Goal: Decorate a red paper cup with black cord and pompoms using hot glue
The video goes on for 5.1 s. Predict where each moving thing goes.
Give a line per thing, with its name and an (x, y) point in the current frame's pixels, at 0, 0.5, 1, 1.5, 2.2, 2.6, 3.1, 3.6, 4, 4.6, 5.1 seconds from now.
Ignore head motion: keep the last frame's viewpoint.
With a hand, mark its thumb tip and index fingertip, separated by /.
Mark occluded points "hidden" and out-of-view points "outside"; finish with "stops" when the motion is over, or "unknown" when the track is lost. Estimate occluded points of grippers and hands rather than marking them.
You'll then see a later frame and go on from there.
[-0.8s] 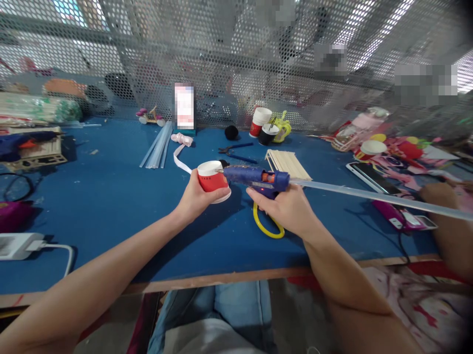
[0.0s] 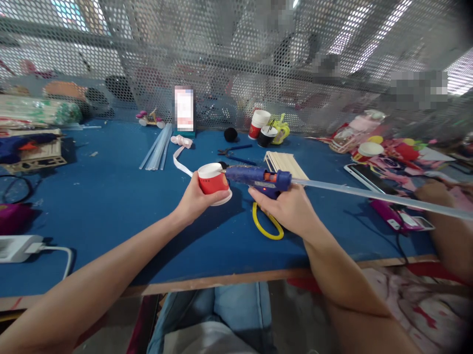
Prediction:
red paper cup: (214, 182) (215, 183) (213, 182) (213, 183) (214, 183) (214, 184) (219, 183) (224, 194) stops
blue hot glue gun: (261, 178) (264, 177) (256, 183) (255, 183) (263, 178) (263, 178) (292, 153) (288, 156) (285, 163) (296, 164) (296, 164)
small black yarn ball: (223, 164) (223, 164) (223, 164) (223, 164) (223, 164) (223, 164) (223, 164) (223, 164) (223, 164) (223, 150) (223, 133)
left hand: (229, 193)/(214, 171) (229, 193)/(216, 172) (229, 192)/(214, 175) (229, 193)/(213, 174) (228, 194)/(218, 171) (227, 195)/(219, 172) (229, 197)/(219, 174) (231, 212)/(226, 185) (206, 181)/(205, 177) (225, 160)/(226, 148) (227, 140)/(226, 124)
right hand: (251, 191)/(258, 200) (254, 189)/(258, 197) (248, 194)/(246, 193) (248, 193)/(246, 193) (253, 188)/(261, 198) (253, 188)/(255, 193) (278, 165)/(280, 172) (287, 156)/(291, 171) (283, 163)/(294, 166) (249, 151)/(245, 154) (229, 154)/(229, 155)

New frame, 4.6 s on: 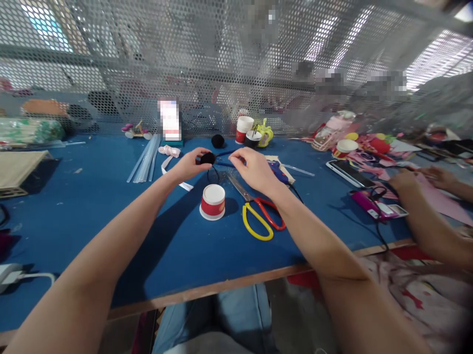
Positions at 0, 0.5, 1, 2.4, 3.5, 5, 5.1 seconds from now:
small black yarn ball: (208, 158) (203, 144) (203, 143) (206, 146) (208, 150) stops
left hand: (212, 167)/(213, 155) (211, 149)/(210, 134) (211, 143)/(205, 137) (208, 137)/(209, 141) (237, 200)/(234, 180) (208, 206)/(205, 206) (208, 206)/(206, 206)
right hand: (233, 157)/(230, 160) (215, 161)/(215, 162) (218, 158)/(222, 162) (249, 175)/(245, 174) (256, 177)/(250, 171) (228, 204)/(231, 206) (229, 202)/(232, 205)

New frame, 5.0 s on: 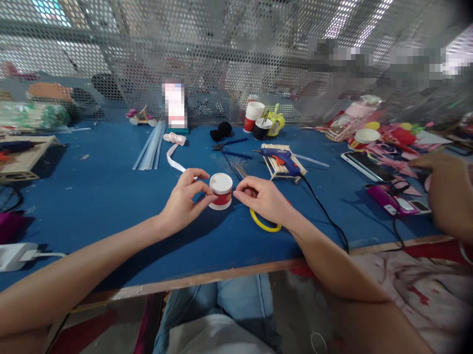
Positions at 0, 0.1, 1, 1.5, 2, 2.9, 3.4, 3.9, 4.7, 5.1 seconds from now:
red paper cup: (220, 192) (220, 192) (220, 193) (220, 193) (219, 193) (223, 201) stops
right hand: (235, 193)/(238, 196) (236, 192)/(239, 195) (235, 191)/(239, 194) (234, 191)/(236, 193) (232, 188)/(236, 192) stops

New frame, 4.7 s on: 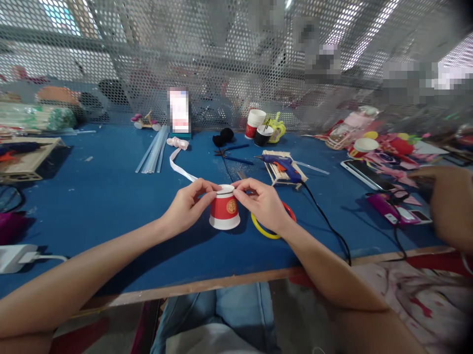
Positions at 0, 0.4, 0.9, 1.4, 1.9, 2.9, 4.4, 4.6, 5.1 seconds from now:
right hand: (235, 192)/(236, 195) (235, 192)/(236, 195) (235, 194)/(237, 197) (235, 193)/(237, 198) (236, 193)/(231, 194) (226, 202)/(225, 188) (226, 199)/(224, 193) stops

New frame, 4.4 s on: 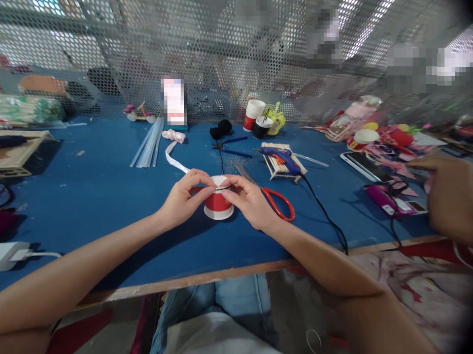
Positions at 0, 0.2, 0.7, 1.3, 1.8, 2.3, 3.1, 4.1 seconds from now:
red paper cup: (219, 200) (218, 200) (218, 199) (211, 191) (208, 195) (214, 199) (205, 176) (206, 176)
blue hot glue gun: (282, 157) (282, 157) (282, 157) (282, 157) (281, 155) (281, 158) (280, 167) (277, 170)
left hand: (212, 188)/(214, 189) (210, 188)/(212, 188) (210, 188)/(212, 187) (222, 203)/(209, 172) (215, 210)/(217, 184) (216, 211)/(216, 186) (211, 185)/(203, 162) (213, 190)/(202, 162)
right hand: (223, 193)/(222, 186) (224, 192)/(221, 184) (224, 192)/(220, 186) (223, 189)/(226, 186) (286, 153)/(287, 154) unknown

